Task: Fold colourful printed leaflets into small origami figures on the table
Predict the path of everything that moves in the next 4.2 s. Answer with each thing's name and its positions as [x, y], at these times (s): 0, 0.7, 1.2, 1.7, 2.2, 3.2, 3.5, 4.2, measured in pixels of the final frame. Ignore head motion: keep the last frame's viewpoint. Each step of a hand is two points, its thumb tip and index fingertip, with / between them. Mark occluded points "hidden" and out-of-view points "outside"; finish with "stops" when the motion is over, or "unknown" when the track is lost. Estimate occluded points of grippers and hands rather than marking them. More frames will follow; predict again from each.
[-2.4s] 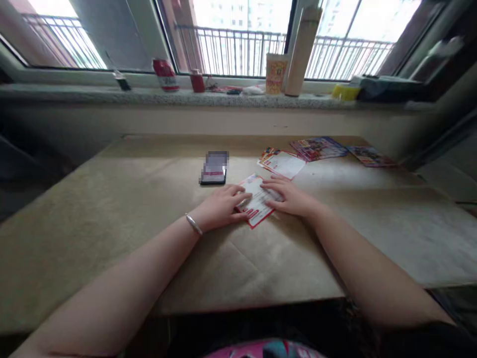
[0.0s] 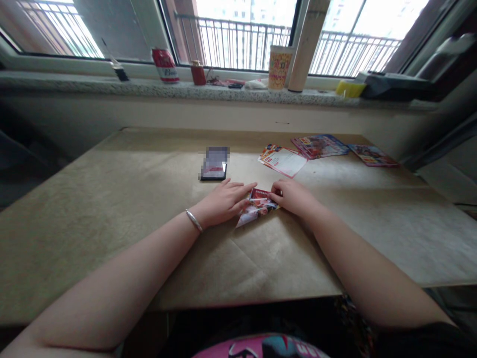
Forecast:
colourful printed square leaflet: [256, 206] [257, 206] [256, 208] [252, 217] [252, 216] [251, 209] [250, 202] [250, 203]
left hand: [250, 202]/[257, 186] [250, 209]/[256, 197] [253, 208]/[258, 195] [250, 206]/[250, 196] [252, 208]/[250, 199] [251, 191]/[250, 189] [250, 188]/[247, 183] [252, 188]/[248, 185]
right hand: [269, 195]/[273, 199] [265, 193]/[265, 193] [261, 199]/[261, 194] [258, 205]/[258, 199] [257, 206]/[256, 198] [262, 194]/[258, 192] [258, 193]/[255, 188] [258, 192]/[255, 189]

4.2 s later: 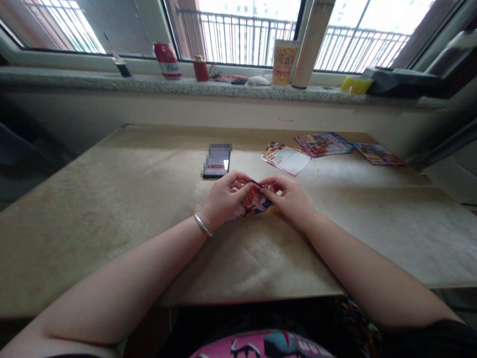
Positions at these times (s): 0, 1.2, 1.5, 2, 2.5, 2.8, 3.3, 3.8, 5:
colourful printed square leaflet: [253, 201] [257, 197] [255, 196] [254, 196] [254, 196] [254, 197] [256, 196] [256, 201] [266, 192]
left hand: [255, 186]/[251, 183] [252, 188]/[248, 185] [249, 187]/[246, 185] [248, 187]/[249, 179] [250, 182]/[248, 180] [249, 183]/[251, 181] [250, 183]/[251, 181] [249, 188]/[250, 183] [260, 206]/[266, 194]
right hand: [261, 190]/[257, 187] [263, 186]/[264, 186] [265, 189]/[265, 190] [264, 188]/[261, 186] [264, 188]/[261, 186] [263, 187]/[261, 186] [266, 186]/[263, 185] [262, 189]/[262, 191] [271, 181]/[272, 183]

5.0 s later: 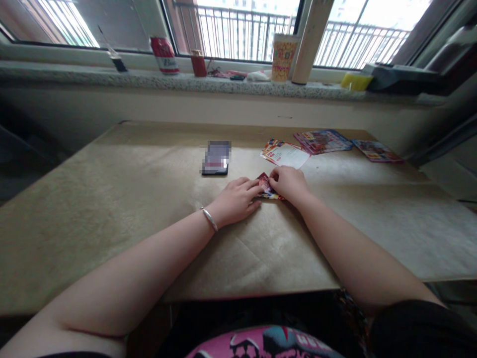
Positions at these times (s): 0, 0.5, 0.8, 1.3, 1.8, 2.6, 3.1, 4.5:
colourful printed square leaflet: [265, 189] [267, 190] [267, 190] [261, 200] [254, 207] [253, 203] [261, 194] [263, 188]
left hand: [260, 202]/[266, 191] [262, 203]/[267, 189] [261, 203]/[265, 187] [260, 197]/[257, 191] [254, 192]/[255, 193] [252, 184]/[251, 187] [257, 194]/[259, 195] [261, 205]/[266, 193]
right hand: [271, 178]/[272, 180] [267, 180]/[266, 177] [267, 181]/[266, 177] [261, 191]/[260, 185] [259, 198]/[257, 191] [262, 187]/[258, 187] [266, 182]/[264, 184] [266, 185]/[267, 181]

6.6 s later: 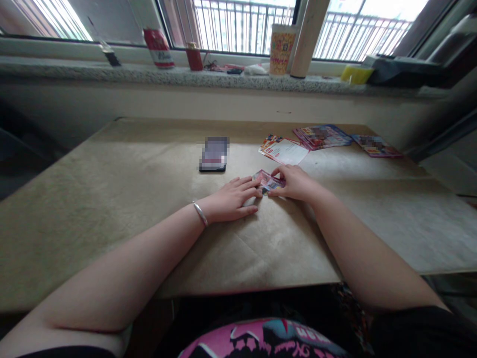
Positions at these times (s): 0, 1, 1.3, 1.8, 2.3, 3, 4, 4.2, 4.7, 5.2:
left hand: [257, 211]/[261, 197] [257, 210]/[262, 198] [256, 210]/[261, 198] [256, 208]/[262, 196] [251, 196]/[259, 182] [257, 198]/[257, 182] [253, 191]/[245, 179] [249, 188]/[239, 178] [243, 185]/[234, 179] [236, 184]/[228, 177]
right hand: [269, 194]/[272, 177] [290, 195]/[298, 188] [297, 195]/[301, 188] [293, 176]/[295, 178] [272, 188]/[268, 189] [266, 189]/[262, 192] stops

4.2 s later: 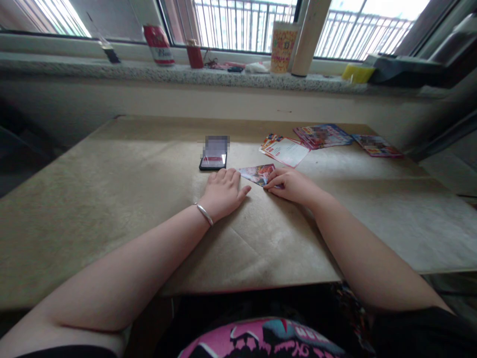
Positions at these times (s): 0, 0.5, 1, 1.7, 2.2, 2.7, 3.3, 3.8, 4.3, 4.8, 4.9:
left hand: [250, 187]/[240, 177] [244, 183]/[235, 177] [237, 182]/[229, 176] [254, 198]/[261, 183] [249, 188]/[253, 186] [249, 186]/[252, 186] [248, 187]/[250, 183] [251, 181]/[248, 184] stops
right hand: [268, 189]/[263, 191] [268, 190]/[263, 191] [269, 190]/[264, 191] [271, 186]/[264, 187] [266, 186]/[261, 183] [264, 182]/[263, 182] [262, 186]/[260, 185] [263, 182]/[261, 180] [260, 183]/[259, 184] stops

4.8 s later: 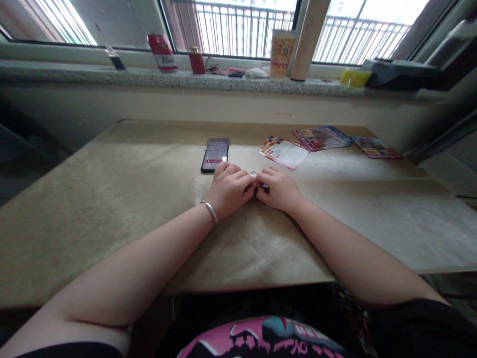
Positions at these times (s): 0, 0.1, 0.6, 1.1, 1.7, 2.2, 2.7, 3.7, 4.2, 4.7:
colourful printed square leaflet: [254, 178] [254, 178] [256, 180] [255, 179] [253, 178] [252, 177] [252, 177] [257, 181] [262, 182] [266, 181]
left hand: [253, 185]/[250, 187] [253, 185]/[250, 188] [251, 184]/[247, 187] [247, 182]/[244, 185] [244, 180]/[242, 184] [242, 181]/[241, 183] [243, 182]/[240, 184] [253, 189]/[248, 190] [249, 187]/[245, 187] [248, 187]/[242, 187]
right hand: [260, 188]/[258, 188] [261, 188]/[258, 188] [265, 188]/[262, 187] [273, 186]/[272, 186] [281, 184]/[281, 185] [285, 183]/[284, 183] [289, 184]/[287, 183] [262, 190]/[261, 191] [272, 187]/[272, 189] [278, 186]/[279, 188]

